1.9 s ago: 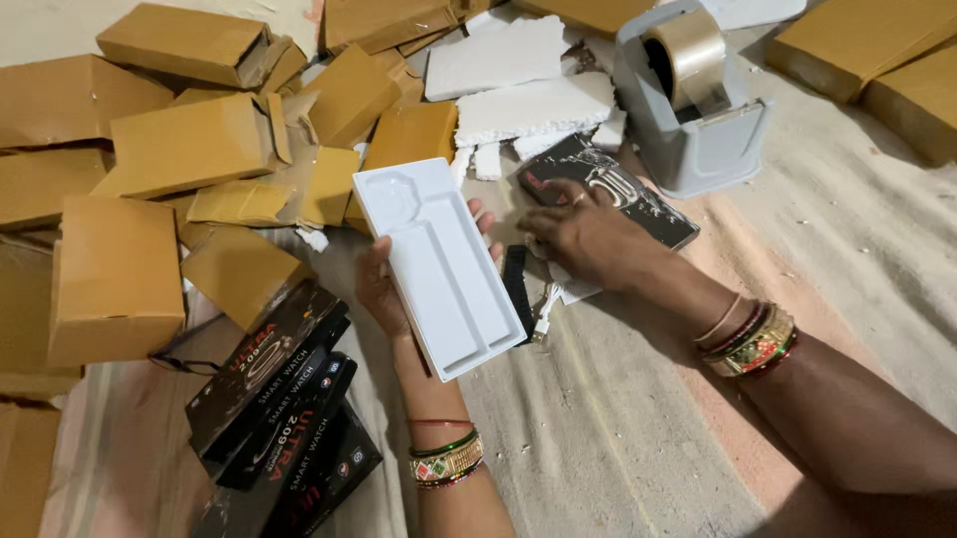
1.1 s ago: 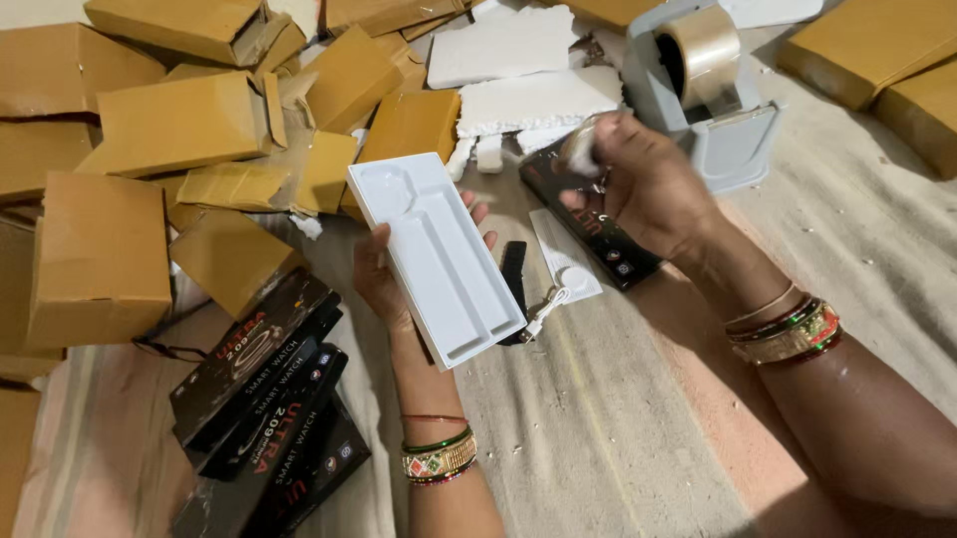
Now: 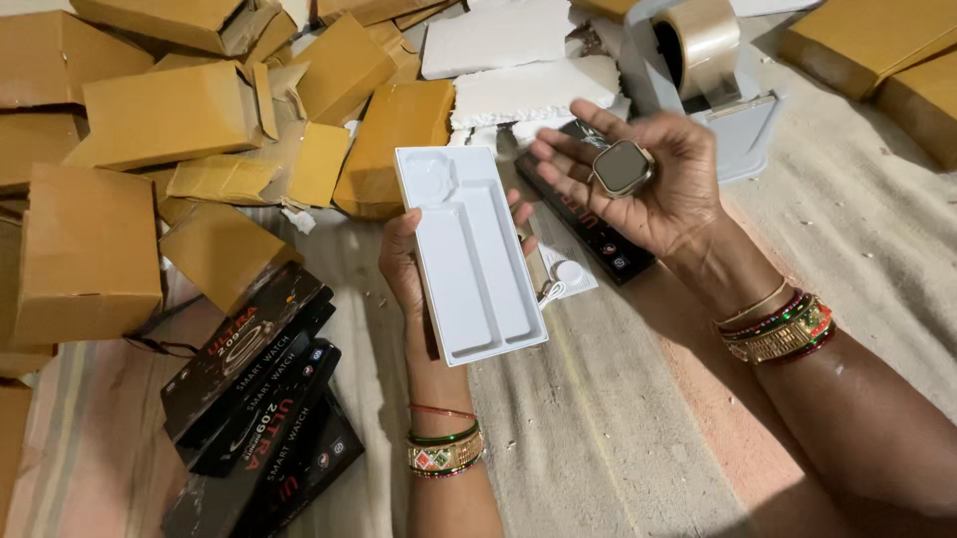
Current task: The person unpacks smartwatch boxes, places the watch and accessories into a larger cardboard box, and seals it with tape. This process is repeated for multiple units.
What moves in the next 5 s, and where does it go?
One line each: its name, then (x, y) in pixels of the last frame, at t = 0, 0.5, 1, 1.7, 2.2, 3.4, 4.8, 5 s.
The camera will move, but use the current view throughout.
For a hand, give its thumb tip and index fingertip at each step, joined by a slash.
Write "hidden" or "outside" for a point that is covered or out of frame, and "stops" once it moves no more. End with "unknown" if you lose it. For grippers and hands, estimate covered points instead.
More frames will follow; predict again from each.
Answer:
white plastic box tray: (470, 254) (469, 253) (482, 256) (535, 290) (566, 267) (444, 256) (414, 250) (417, 250)
smartwatch body: (622, 167) (606, 171) (588, 150) (561, 187) (552, 170) (391, 196) (341, 208) (345, 207)
white charging cable: (553, 288) (553, 288) (553, 288) hidden hidden (542, 303) (432, 282) (435, 281)
black ribbed watch strap: (514, 260) (514, 260) (514, 260) (514, 260) (514, 260) (514, 260) (516, 238) (528, 235)
left hand: (407, 213)/(479, 169) (408, 213)/(479, 171) (426, 214)/(502, 174) (508, 194)/(595, 217) (505, 195)/(526, 190) (363, 217)/(437, 169) (321, 235)/(384, 173) (322, 232)/(391, 169)
right hand: (638, 122)/(576, 109) (618, 113)/(583, 153) (594, 137)/(583, 127) (567, 189)/(564, 158) (569, 153)/(571, 141) (565, 295)/(546, 277) (504, 312)/(526, 289) (533, 261)/(532, 236)

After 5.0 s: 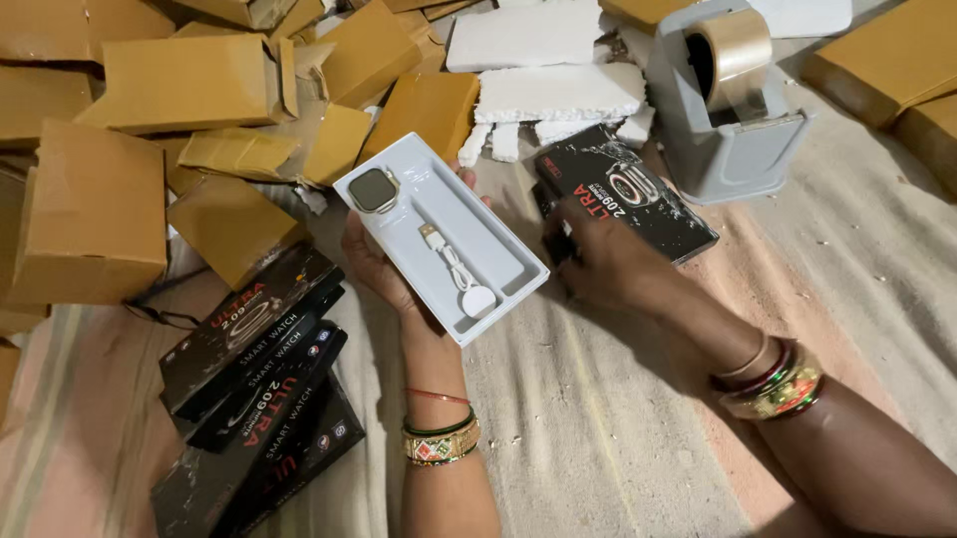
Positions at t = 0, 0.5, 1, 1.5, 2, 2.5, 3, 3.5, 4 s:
white plastic box tray: (441, 239) (453, 236) (494, 234) (443, 232) (448, 233) (473, 233) (455, 236) (460, 232) (498, 240)
smartwatch body: (372, 190) (387, 185) (434, 180) (371, 195) (379, 192) (406, 186) (390, 193) (392, 190) (440, 180)
white charging cable: (458, 271) (467, 271) (516, 271) (460, 263) (464, 263) (484, 266) (470, 265) (474, 263) (525, 291)
black ribbed watch strap: (555, 232) (618, 139) (518, 214) (471, 224) (478, 227) (503, 230) (490, 230) (491, 227) hidden
black ribbed watch strap: hidden hidden hidden (574, 200) (582, 203) (567, 159) (468, 210) (469, 207) (507, 182)
white paper manual: (564, 244) (564, 244) (564, 244) (564, 244) (564, 244) (564, 244) (564, 244) (555, 222) (495, 225)
left hand: (349, 212)/(421, 156) (363, 208)/(434, 151) (413, 205)/(482, 151) (353, 220)/(411, 157) (356, 215)/(426, 157) (384, 203)/(450, 149) (370, 212)/(434, 155) (371, 210)/(443, 154) (421, 203)/(487, 154)
right hand: (554, 259)/(553, 234) (621, 169)/(628, 140) (549, 232)/(551, 218) (568, 262)/(573, 242) (563, 234)/(574, 207) (578, 177)/(581, 163) (532, 223)/(536, 208) (579, 224)/(587, 209) (536, 234)/(539, 220)

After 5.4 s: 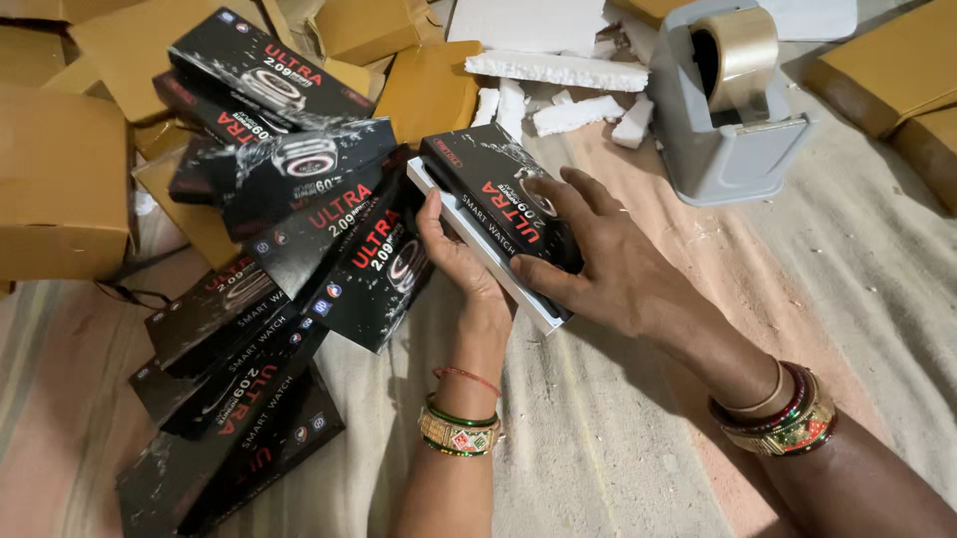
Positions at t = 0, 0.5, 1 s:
black Ultra smartwatch box lid: (505, 206) (505, 207) (544, 219)
left hand: (427, 197)/(461, 167) (426, 191)/(469, 162) (495, 172)/(520, 165)
right hand: (524, 267)/(542, 182) (517, 293)/(513, 195) (539, 259)/(557, 167)

